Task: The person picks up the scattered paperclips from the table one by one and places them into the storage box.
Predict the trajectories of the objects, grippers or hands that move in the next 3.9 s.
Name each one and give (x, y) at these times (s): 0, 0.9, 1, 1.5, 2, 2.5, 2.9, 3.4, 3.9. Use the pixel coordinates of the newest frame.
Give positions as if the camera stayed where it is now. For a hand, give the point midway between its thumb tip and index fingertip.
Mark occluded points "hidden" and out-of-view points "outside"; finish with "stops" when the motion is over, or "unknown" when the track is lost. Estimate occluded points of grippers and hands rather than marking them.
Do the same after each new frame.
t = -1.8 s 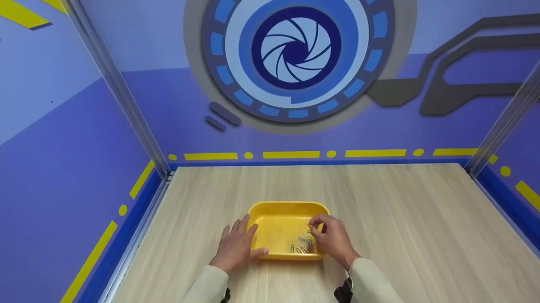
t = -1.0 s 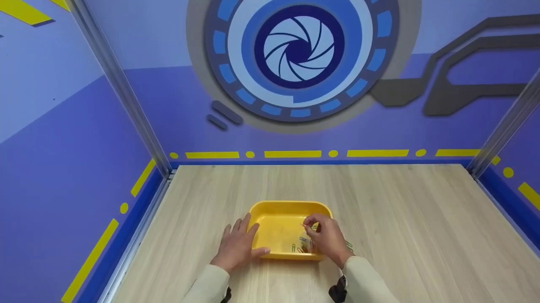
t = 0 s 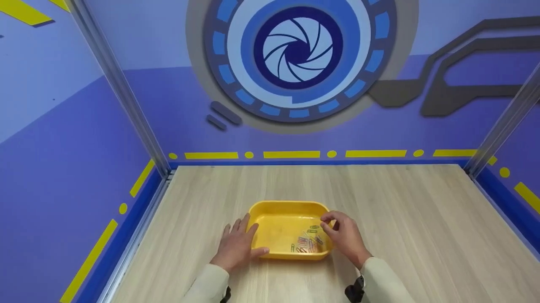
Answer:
green paperclip: hidden hidden hidden hidden (348, 250) (348, 251) (346, 248) (343, 239) (335, 230)
right hand: (324, 225) (346, 232) (348, 234) (350, 243) (352, 253) (352, 255) (351, 252) (345, 242) (337, 233)

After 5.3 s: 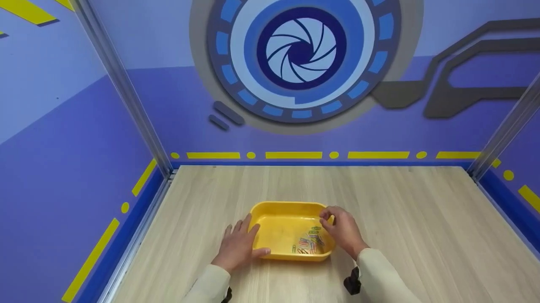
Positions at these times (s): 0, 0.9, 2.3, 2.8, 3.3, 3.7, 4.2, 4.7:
green paperclip: hidden hidden (347, 245) (346, 246) (345, 249) (345, 247) (342, 238) (342, 230)
right hand: (323, 222) (340, 227) (349, 247) (350, 251) (351, 253) (349, 251) (346, 242) (345, 234)

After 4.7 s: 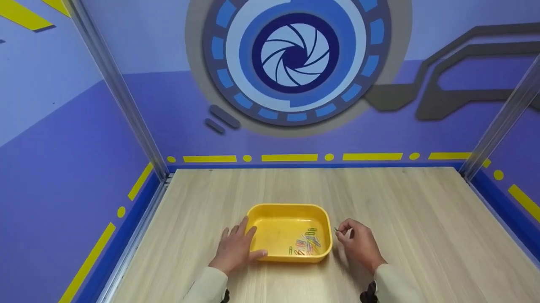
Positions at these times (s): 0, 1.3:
green paperclip: (337, 231) (313, 226)
right hand: (340, 235) (315, 231)

